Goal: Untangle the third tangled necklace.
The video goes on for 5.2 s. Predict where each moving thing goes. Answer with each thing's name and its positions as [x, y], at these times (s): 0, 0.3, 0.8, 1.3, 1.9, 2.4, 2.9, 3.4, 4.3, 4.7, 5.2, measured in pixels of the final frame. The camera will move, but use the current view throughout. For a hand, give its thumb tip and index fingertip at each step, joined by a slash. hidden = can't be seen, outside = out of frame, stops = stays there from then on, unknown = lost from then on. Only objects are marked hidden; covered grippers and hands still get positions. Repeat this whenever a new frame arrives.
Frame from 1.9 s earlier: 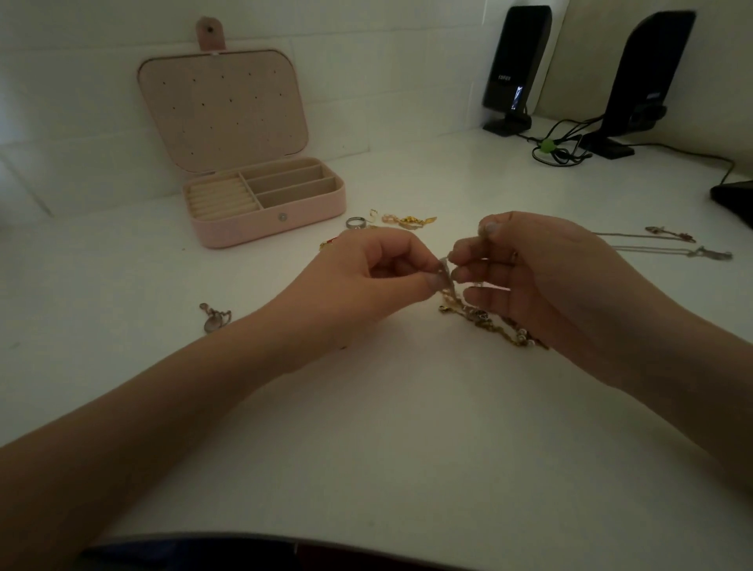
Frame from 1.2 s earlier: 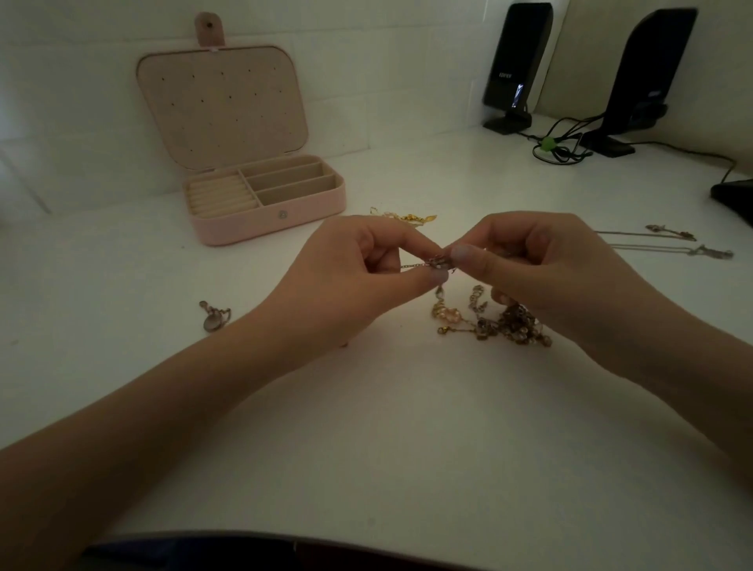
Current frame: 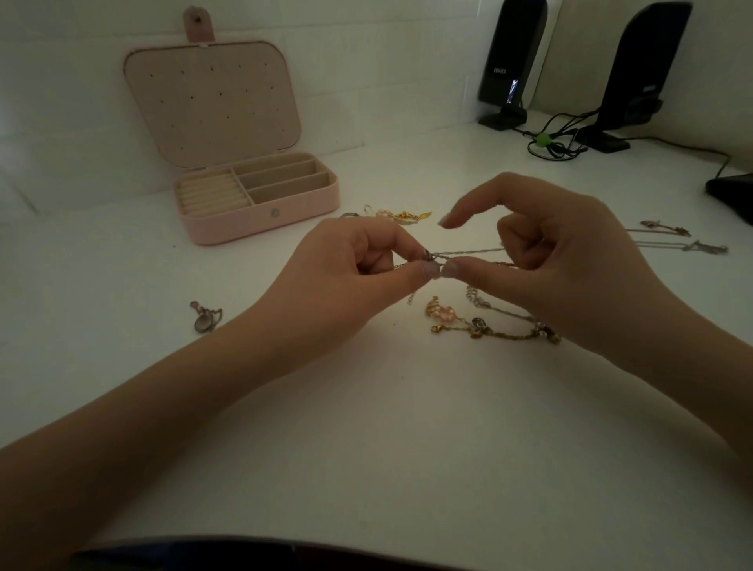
silver necklace with oval pendant: [435, 257] [434, 264] [442, 279] [435, 271] [433, 264] [437, 258] [438, 256] [440, 261] [443, 253] [438, 261] [428, 271]
left hand: [440, 264]/[435, 275] [448, 273]/[439, 285] [461, 283]/[450, 295] [450, 283]/[440, 289] [448, 276]/[441, 286] [445, 262]/[426, 271] [420, 238]/[419, 241] [434, 253]/[424, 256] [433, 243]/[427, 251] [431, 251]/[431, 258] [422, 267]/[411, 271]
right hand: [445, 266]/[449, 233] [448, 262]/[445, 231] [448, 269]/[442, 273] [443, 232]/[449, 270] [448, 245]/[449, 251] [456, 235]/[465, 256] [455, 237]/[468, 266] [447, 225]/[457, 242] [456, 238]/[461, 246] [449, 250]/[449, 244] [434, 269]/[427, 275]

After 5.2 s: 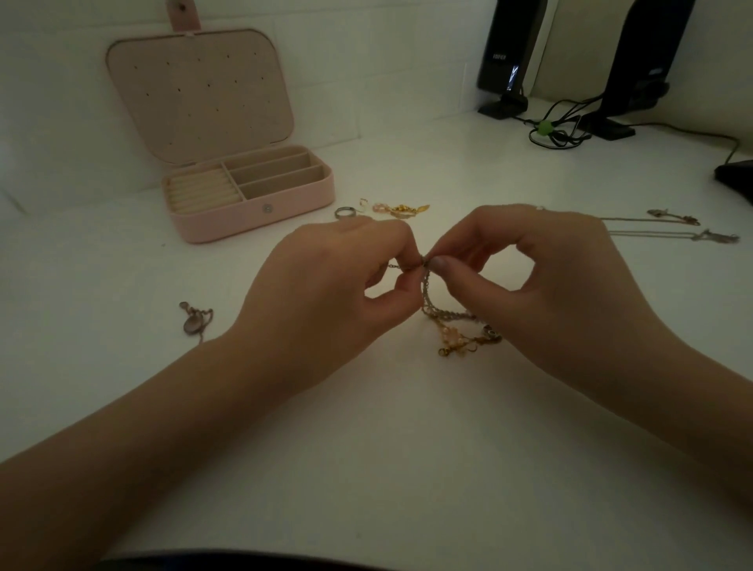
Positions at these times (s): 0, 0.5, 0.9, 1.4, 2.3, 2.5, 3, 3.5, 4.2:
silver necklace with oval pendant: [425, 266] [434, 287] [428, 279] [430, 285] [433, 281] [433, 283] [431, 286] [428, 265] [438, 263]
left hand: [419, 262]/[408, 267] [425, 282]/[409, 286] [420, 274]/[410, 277] [421, 278]/[410, 279] [425, 271]/[428, 281] [426, 279]/[427, 286] [422, 283]/[422, 290] [417, 254]/[418, 268] [438, 252]/[434, 243]
right hand: [431, 264]/[423, 270] [432, 284]/[434, 288] [436, 268]/[430, 276] [429, 278]/[429, 289] [432, 283]/[435, 285] [431, 284]/[436, 287] [436, 286]/[443, 285] [432, 259]/[433, 265] [439, 251]/[439, 256]

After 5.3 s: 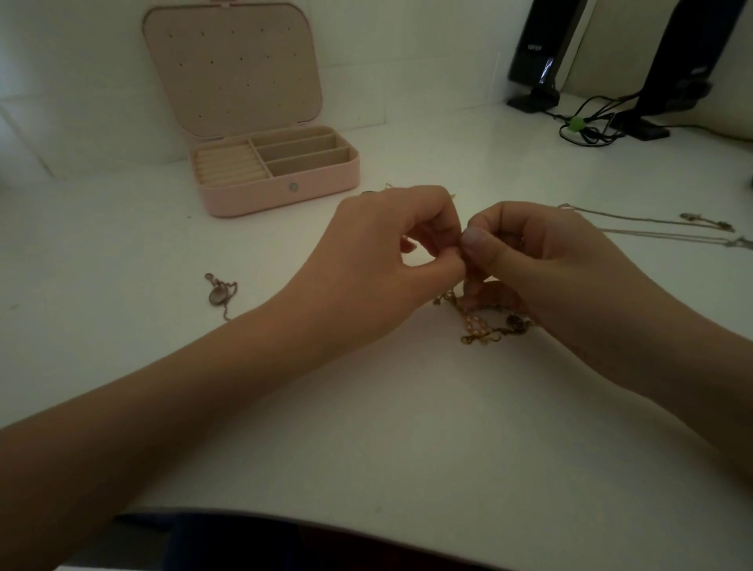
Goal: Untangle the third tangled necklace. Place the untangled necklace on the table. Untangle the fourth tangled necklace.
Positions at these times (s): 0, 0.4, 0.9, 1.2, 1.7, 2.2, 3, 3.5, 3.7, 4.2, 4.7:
silver necklace with oval pendant: [462, 247] [456, 248] [467, 245] [491, 232] [506, 283] [507, 294] [582, 319] [605, 357] [530, 322] [421, 304] [355, 202]
tangled bunch of gold and silver chains: [497, 326] [497, 326] [497, 326] [497, 326] [471, 295] [440, 269] [538, 298] [526, 395] stops
left hand: [461, 245]/[462, 247] [456, 242]/[450, 244] [445, 244]/[436, 248] [448, 262]/[426, 262] [373, 192]/[363, 192] [365, 139]/[403, 86] [486, 39]/outside [346, 308]/[346, 270] [312, 288]/[315, 275] [291, 252]/[316, 273] [347, 159]/[380, 162]
right hand: [454, 233]/[452, 252] [452, 245]/[449, 235] [477, 229]/[470, 241] [523, 201]/[509, 209] [572, 200]/[588, 186] [568, 217]/[568, 225] outside/[683, 50] [723, 96]/[654, 90] [553, 166]/[531, 151] [415, 235]/[391, 228] [325, 185]/[355, 224]

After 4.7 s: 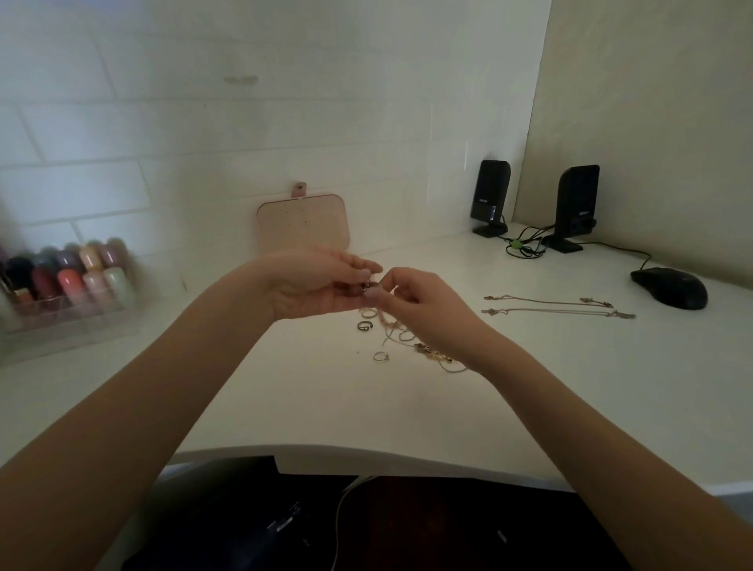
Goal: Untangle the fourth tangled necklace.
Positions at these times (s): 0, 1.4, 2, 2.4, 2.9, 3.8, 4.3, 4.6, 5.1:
silver necklace with oval pendant: [376, 294] [454, 203] [448, 233] [463, 243] [494, 274] [483, 235] [474, 289] [483, 300] [494, 294]
left hand: [372, 277]/[387, 277] [441, 156]/[454, 171] [430, 217]/[426, 219] [457, 276]/[463, 270] [467, 238]/[463, 221] [377, 170]/[385, 169] [333, 168]/[336, 166] [364, 160]/[368, 162] [488, 207]/[490, 215]
right hand: [365, 288]/[377, 304] [498, 238]/[489, 250] [478, 214]/[480, 226] [462, 200]/[452, 222] [469, 218]/[466, 247] [507, 253]/[518, 262] [513, 283]/[525, 319] [514, 264]/[519, 299] [490, 243]/[487, 232]

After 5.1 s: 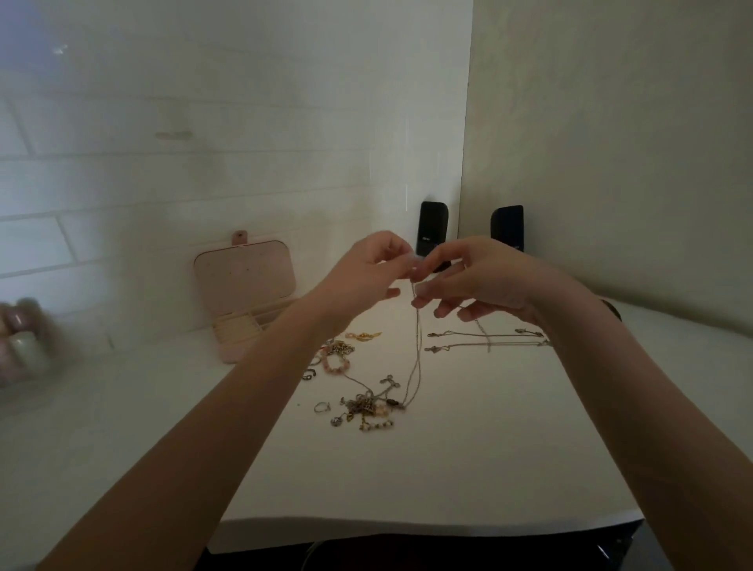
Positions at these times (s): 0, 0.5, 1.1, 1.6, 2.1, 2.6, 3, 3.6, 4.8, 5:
silver necklace with oval pendant: [418, 341] [433, 319] [480, 322] [525, 364] [519, 362] [516, 329] [508, 358] [499, 362] stops
tangled bunch of gold and silver chains: [366, 406] [366, 406] [366, 406] [366, 406] [366, 406] [366, 406] [368, 406] [371, 406] [275, 346] [266, 344]
left hand: [413, 256]/[415, 263] [444, 251]/[458, 277] [482, 262]/[506, 270] [488, 344]/[487, 370] [504, 338]/[500, 323] [481, 329]/[488, 331] [459, 361]/[469, 363] [363, 409]/[368, 396] [279, 294]/[283, 300] [273, 289]/[277, 296]
right hand: [415, 291]/[413, 279] [437, 244]/[436, 247] [457, 338]/[446, 349] [557, 338]/[543, 346] [536, 333]/[536, 326] [549, 323]/[555, 323] [544, 347]/[544, 348] [374, 400]/[373, 382] [339, 366]/[333, 363] [317, 369]/[309, 365]

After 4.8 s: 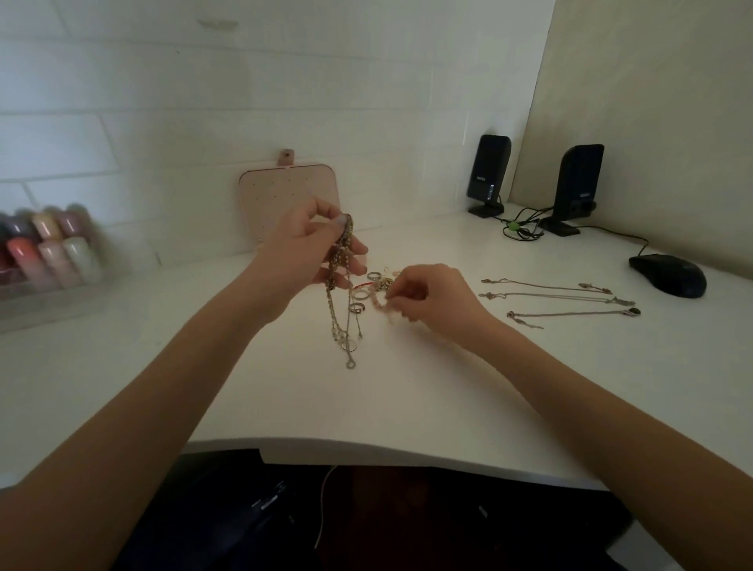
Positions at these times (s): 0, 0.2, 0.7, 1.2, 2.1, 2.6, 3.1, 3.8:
tangled bunch of gold and silver chains: [340, 271] [329, 265] [312, 262] [311, 271] [291, 299] [327, 344] [345, 332] [329, 310]
left hand: [341, 216]/[346, 224] [335, 209]/[340, 217] [332, 210]/[335, 219] [327, 229]/[328, 237] [253, 267]/[253, 275] [289, 301]/[283, 308] [361, 300]/[364, 308] [344, 297]/[354, 274]
right hand: [392, 303]/[387, 299] [370, 303]/[361, 298] [353, 313]/[342, 292] [330, 280]/[331, 291] [397, 309]/[402, 336] [410, 250]/[406, 281] [441, 225]/[427, 248] [392, 307]/[403, 342]

